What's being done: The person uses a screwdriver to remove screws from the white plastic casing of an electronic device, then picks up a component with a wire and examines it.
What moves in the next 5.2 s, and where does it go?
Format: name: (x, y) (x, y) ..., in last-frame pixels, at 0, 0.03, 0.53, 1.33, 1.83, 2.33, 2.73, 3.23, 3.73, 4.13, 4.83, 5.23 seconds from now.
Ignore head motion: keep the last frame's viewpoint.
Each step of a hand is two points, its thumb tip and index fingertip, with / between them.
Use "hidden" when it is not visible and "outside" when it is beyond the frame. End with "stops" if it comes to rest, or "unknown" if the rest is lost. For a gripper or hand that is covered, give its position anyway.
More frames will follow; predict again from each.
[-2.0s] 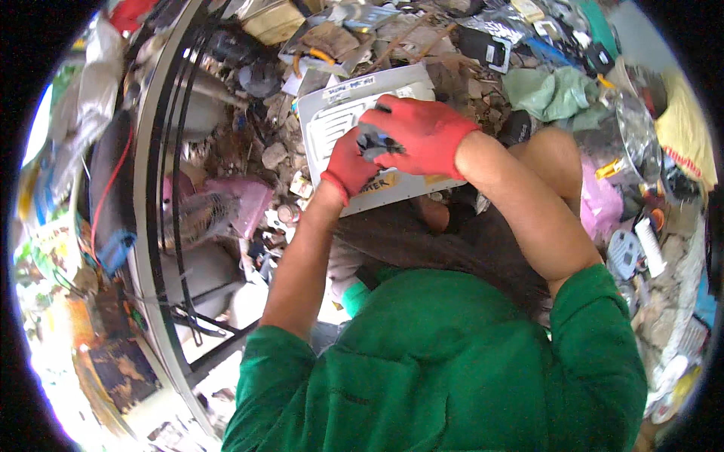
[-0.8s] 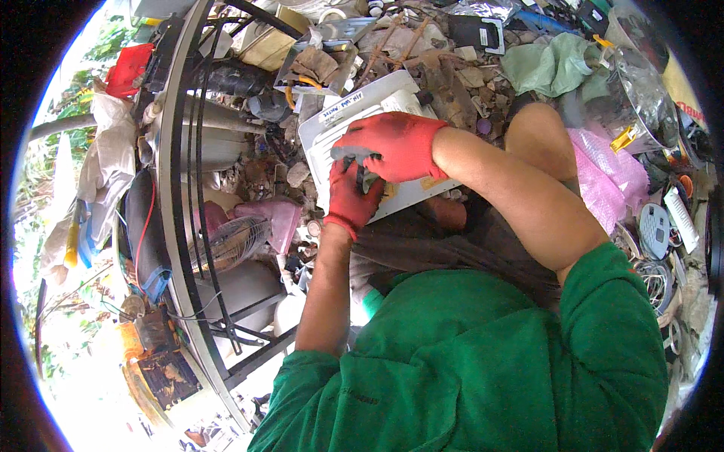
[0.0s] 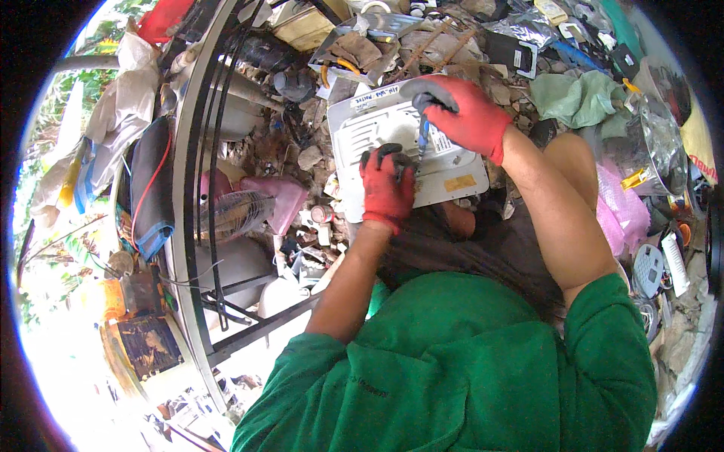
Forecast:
blue-handled screwdriver: (423, 132) (423, 131) (386, 156) (361, 166) hidden hidden hidden hidden hidden (356, 169) (373, 140) (399, 86)
left hand: (407, 171)/(397, 158) (401, 170)/(390, 157) (371, 167)/(377, 150) (369, 178)/(369, 163) (373, 176)/(368, 170) (375, 175)/(364, 161) (374, 181)/(370, 169) (377, 176)/(368, 164) (374, 176)/(367, 164) (380, 177)/(365, 160) (378, 180)/(363, 171) (377, 142)/(360, 121)
right hand: (430, 109)/(412, 85) (432, 103)/(417, 79) (398, 140)/(375, 113) (373, 166)/(349, 145) (369, 167)/(368, 145) (360, 183)/(348, 162) (370, 182)/(351, 161) (368, 178)/(340, 153) (364, 182)/(335, 159) (369, 174)/(338, 146) (376, 131)/(358, 96) (404, 79)/(406, 45)

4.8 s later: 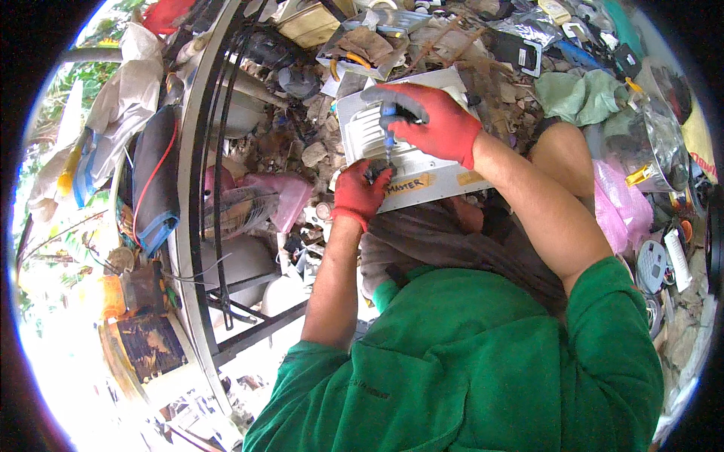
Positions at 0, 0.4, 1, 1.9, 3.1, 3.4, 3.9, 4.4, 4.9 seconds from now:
blue-handled screwdriver: (389, 131) (415, 78) (343, 148) hidden hidden hidden hidden (369, 161) (454, 58)
left hand: (389, 174)/(373, 165) (389, 135)/(371, 115) (346, 168)/(347, 158) (349, 174)/(351, 161) (356, 169)/(344, 149) (354, 170)/(346, 150) (366, 169)/(350, 149) (367, 178)/(353, 167) (397, 139)/(389, 126)
right hand: (393, 122)/(374, 86) (421, 71)/(422, 38) (351, 153)/(327, 123) (346, 168)/(339, 145) (343, 171)/(329, 153) (349, 171)/(329, 159) (351, 166)/(331, 151) (382, 163)/(362, 139) (455, 62)/(453, 37)

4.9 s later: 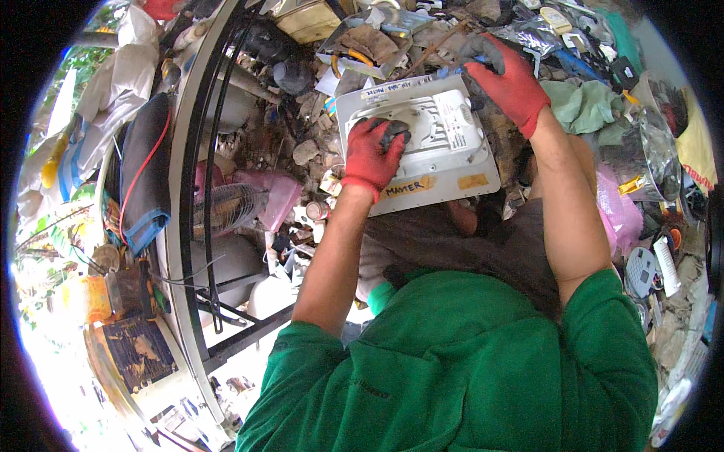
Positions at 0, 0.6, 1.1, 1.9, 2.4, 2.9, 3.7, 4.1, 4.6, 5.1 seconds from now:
blue-handled screwdriver: (466, 62) (491, 116) hidden hidden hidden hidden hidden hidden hidden (499, 130)
left hand: (400, 140)/(392, 126) (480, 139)/(481, 130) (482, 142)/(481, 132) (480, 143)/(477, 131) (494, 142)/(487, 132) (490, 142)/(486, 126) (488, 142)/(486, 127) (492, 147)/(487, 125) (490, 147)/(488, 128) (485, 157)/(484, 134)
right hand: (467, 67)/(467, 42) (502, 121)/(490, 94) (498, 124)/(489, 99) (491, 134)/(483, 111) (502, 141)/(485, 118) (493, 136)/(493, 115) (488, 137)/(487, 112) (500, 140)/(492, 113) (491, 137)/(489, 103) (500, 135)/(489, 98)

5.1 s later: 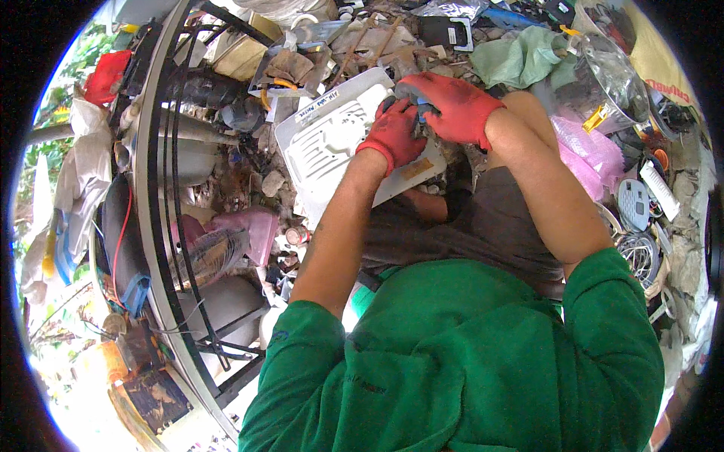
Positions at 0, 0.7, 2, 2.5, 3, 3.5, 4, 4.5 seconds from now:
white electronic device with square plate: (359, 140) (354, 145) (350, 143) (329, 176) (336, 171) (335, 174) (350, 159) (341, 157)
blue-handled screwdriver: (421, 111) (441, 84) (439, 83) (429, 86) (425, 89) (420, 89) (419, 95) (349, 106)
left hand: (425, 141)/(418, 118) (417, 125)/(411, 110) (384, 187)/(404, 170) (320, 230)/(326, 213) (292, 214)/(300, 201) (274, 211)/(282, 198) (280, 160)/(292, 156) (341, 126)/(343, 116)
right hand: (424, 114)/(400, 83) (455, 57)/(450, 39) (451, 57)/(447, 45) (444, 61)/(441, 45) (436, 63)/(431, 48) (432, 61)/(427, 46) (435, 71)/(429, 50) (360, 101)/(342, 80)

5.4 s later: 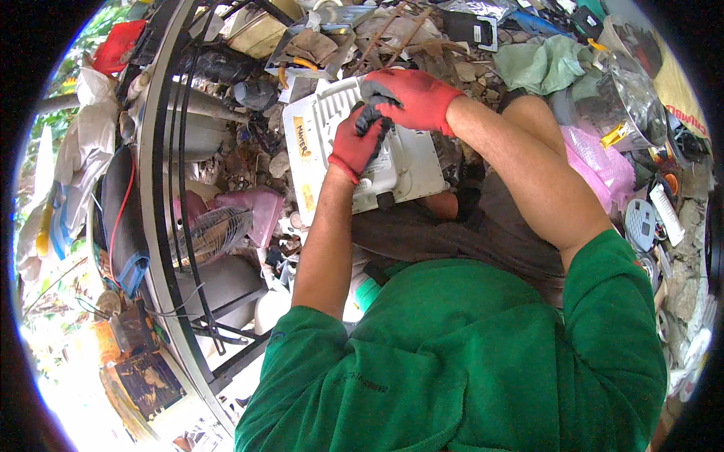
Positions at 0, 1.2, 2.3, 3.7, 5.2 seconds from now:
blue-handled screwdriver: hidden hidden hidden (444, 87) (425, 83)
left hand: (383, 122)/(381, 109) (392, 131)/(389, 118) (406, 124)/(395, 109) (412, 129)/(405, 110) (391, 201)/(379, 174)
right hand: (382, 110)/(367, 83) (396, 119)/(380, 106) (395, 119)/(386, 94) (451, 84)/(443, 55) (440, 75)/(439, 48)

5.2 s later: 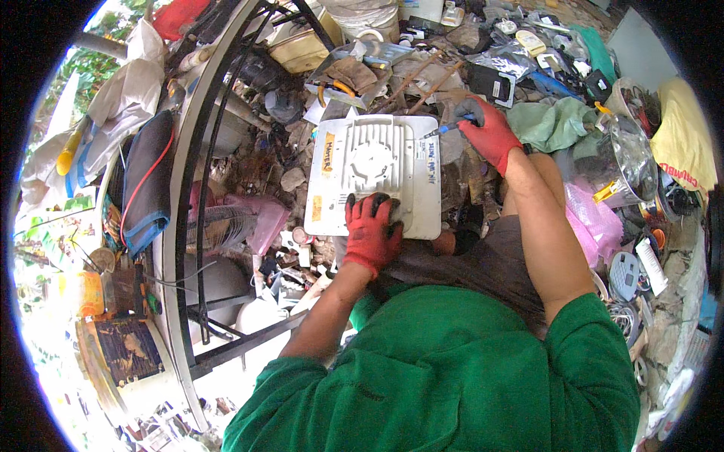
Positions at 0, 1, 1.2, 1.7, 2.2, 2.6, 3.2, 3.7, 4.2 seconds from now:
white electronic device with square plate: (373, 174) (368, 173) (359, 179) (378, 180) (378, 178) (378, 178) (377, 177) stops
blue-handled screwdriver: (446, 128) (438, 129) (438, 133) (421, 167) (421, 176) (421, 177) hidden hidden hidden
left hand: (399, 228)/(392, 202) (354, 230)/(321, 193) (328, 233)/(304, 191) (322, 217)/(311, 171) (314, 159)/(354, 182) (337, 160)/(353, 163) (413, 193)/(413, 169) (416, 189)/(421, 181) (416, 191)/(415, 173)
right hand: (460, 122)/(463, 99) (452, 123)/(453, 104) (452, 126)/(450, 108) (434, 161)/(422, 141) (430, 171)/(420, 145) (429, 170)/(418, 144) (411, 181)/(398, 160) (413, 181)/(413, 156) (408, 187)/(411, 169)

